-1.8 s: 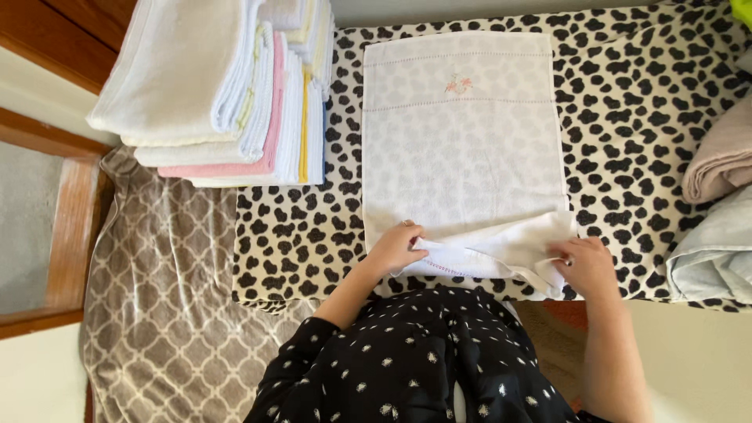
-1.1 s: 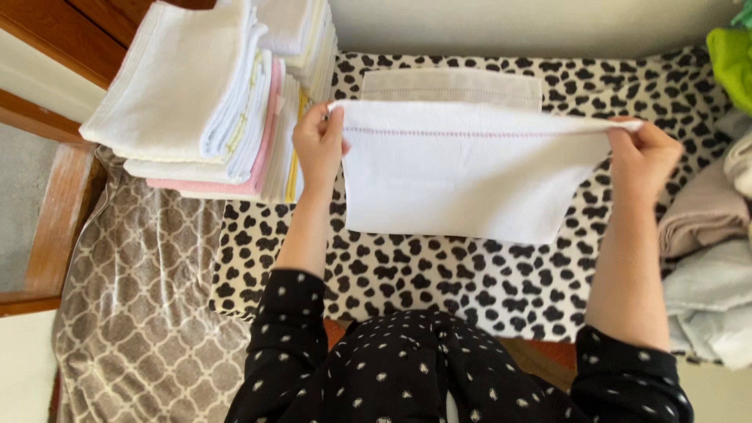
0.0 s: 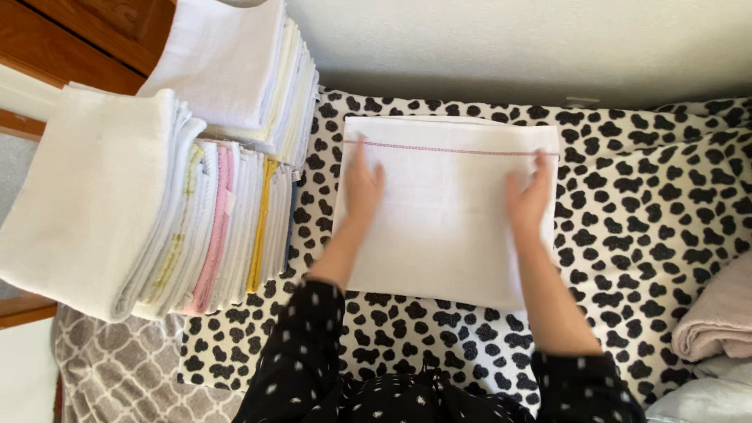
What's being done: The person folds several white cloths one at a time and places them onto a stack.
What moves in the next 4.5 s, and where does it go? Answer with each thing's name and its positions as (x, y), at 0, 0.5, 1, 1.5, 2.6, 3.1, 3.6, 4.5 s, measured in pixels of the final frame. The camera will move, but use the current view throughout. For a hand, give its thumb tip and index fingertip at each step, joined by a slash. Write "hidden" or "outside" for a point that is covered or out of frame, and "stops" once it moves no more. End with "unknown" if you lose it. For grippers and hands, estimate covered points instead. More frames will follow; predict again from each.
white cloth with pink stitching: (444, 211) (444, 211) (444, 211) (444, 211) (441, 203) (442, 263) (439, 291) (437, 257)
left hand: (379, 163)/(361, 136) (429, 239)/(426, 208) (424, 169)/(413, 141) (385, 154)/(367, 129) (339, 260)/(330, 261) (319, 296)/(310, 278) (315, 280)/(318, 261) (406, 260)/(411, 237)
right hand: (513, 175)/(540, 152) (419, 250)/(434, 213) (419, 169)/(439, 141) (487, 154)/(531, 136) (525, 285)/(541, 286) (578, 333)/(598, 324) (596, 299)/(598, 289) (448, 262)/(458, 234)

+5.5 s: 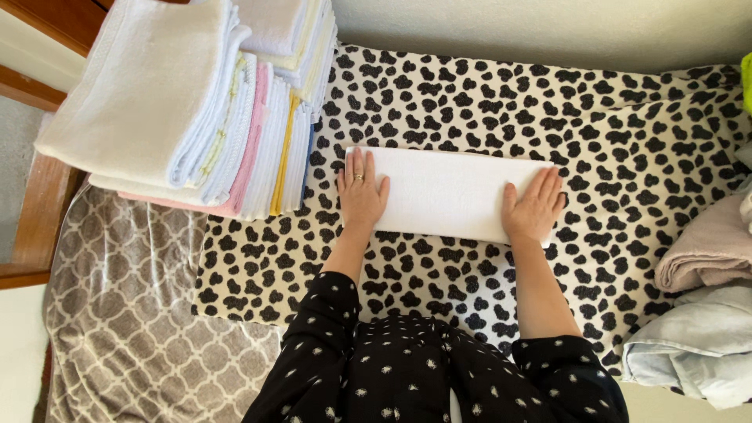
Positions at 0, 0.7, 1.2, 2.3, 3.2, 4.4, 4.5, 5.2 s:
white cloth with pink stitching: (448, 196) (448, 196) (448, 196) (447, 178) (440, 163) (436, 171) stops
left hand: (388, 178)/(369, 153) (376, 204)/(359, 178) (372, 211)/(359, 189) (420, 186)/(411, 185) (408, 195)/(402, 192) (449, 174)/(429, 149) (447, 166)/(426, 143) (426, 173)/(412, 147)
right hand: (507, 184)/(544, 169) (409, 217)/(409, 183) (441, 167)/(454, 143) (467, 125)/(468, 127) (476, 188)/(479, 196) (423, 202)/(419, 165) (424, 194)/(429, 157) (435, 169)/(464, 144)

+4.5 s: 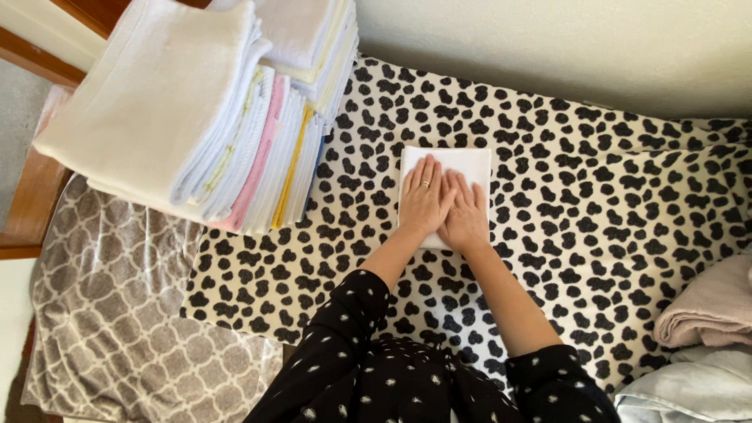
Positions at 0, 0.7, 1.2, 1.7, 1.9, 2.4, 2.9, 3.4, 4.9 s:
white cloth with pink stitching: (445, 196) (445, 196) (450, 192) (438, 196) (426, 191) (156, 88) (89, 121) (118, 106) (123, 112)
left hand: (457, 191)/(439, 165) (435, 194)/(423, 166) (416, 233)/(408, 204) (377, 247)/(371, 224) (374, 249)/(369, 226) (373, 250)/(369, 227) (371, 251)/(366, 228) (372, 252)/(368, 228) (375, 247)/(370, 224)
right hand: (431, 215)/(440, 178) (445, 192)/(477, 169) (471, 201)/(493, 190) (455, 198)/(472, 184) (439, 181)/(458, 157) (162, 56)/(176, 26) (150, 129)/(174, 101) (189, 54)/(201, 57) (501, 274)/(539, 266)

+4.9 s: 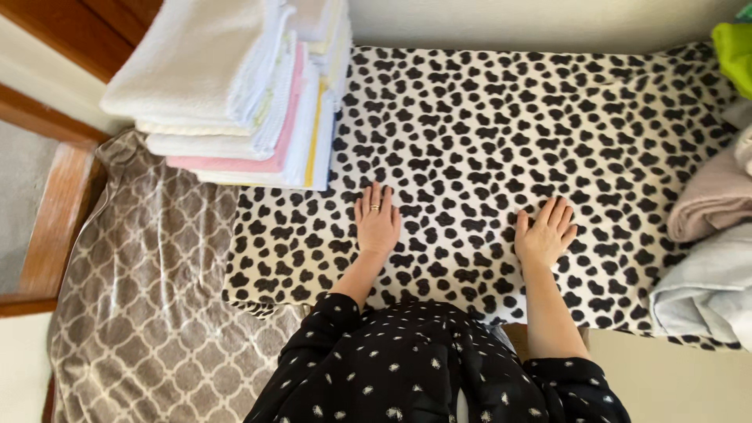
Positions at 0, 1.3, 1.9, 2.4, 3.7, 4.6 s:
white cloth with gold embroidery: hidden hidden (504, 173) (486, 180) (470, 171) (485, 173)
left hand: (397, 209)/(389, 188) (397, 210)/(392, 197) (410, 198)/(416, 190) (432, 208)/(432, 195) (412, 61)/(406, 39) (392, 243)/(391, 239)

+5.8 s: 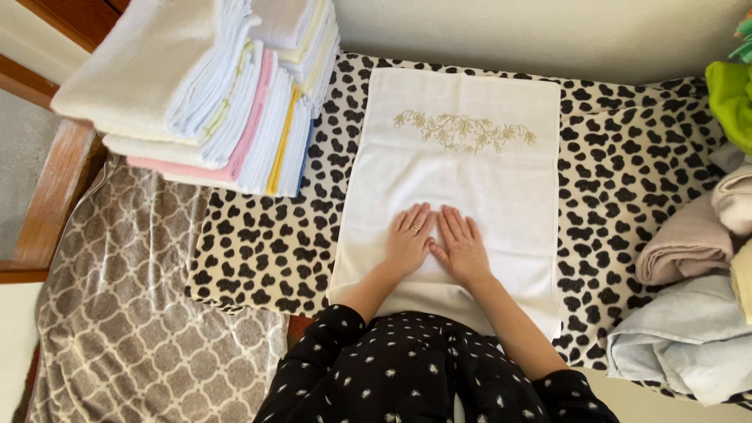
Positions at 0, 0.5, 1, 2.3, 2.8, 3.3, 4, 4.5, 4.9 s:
left hand: (431, 241)/(434, 214) (438, 183)/(434, 154) (395, 140)/(382, 118) (411, 94)/(399, 73) (395, 133)/(377, 112) (377, 177)/(361, 155) (478, 186)/(470, 159) (424, 160)/(418, 135) (390, 157)/(374, 135)
right hand: (428, 248)/(438, 216) (443, 187)/(459, 159) (515, 153)/(541, 134) (472, 96)/(490, 76) (489, 130)/(515, 114) (412, 173)/(424, 145) (514, 164)/(542, 149) (514, 165)/(541, 149) (438, 188)/(451, 159)

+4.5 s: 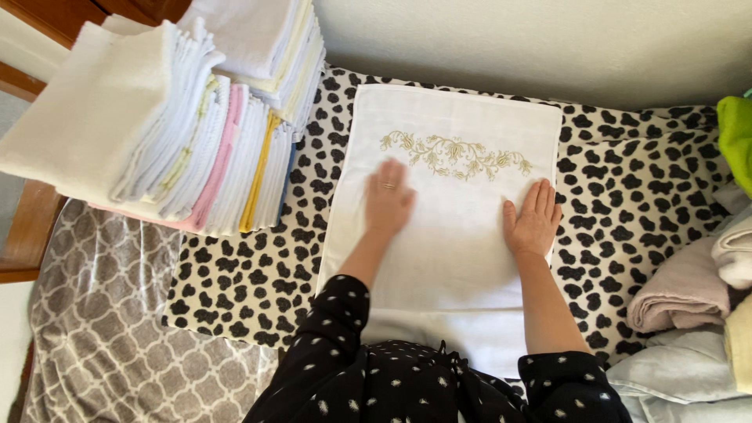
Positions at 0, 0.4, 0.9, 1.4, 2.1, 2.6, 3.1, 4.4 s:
white cloth with gold embroidery: (447, 221) (447, 221) (447, 221) (447, 221) (447, 221) (447, 221) (442, 219) (433, 228)
left hand: (411, 193)/(404, 168) (376, 188)/(359, 164) (428, 160)/(418, 136) (402, 118)/(386, 93) (386, 175)/(370, 150) (362, 241)/(346, 215) (330, 312)/(314, 297) (297, 290)/(298, 266)
right hand: (505, 202)/(535, 185) (425, 222)/(439, 192) (415, 173)/(417, 146) (454, 128)/(475, 105) (498, 189)/(534, 177) (500, 249)/(537, 241) (521, 329)/(543, 329) (630, 346)/(641, 319)

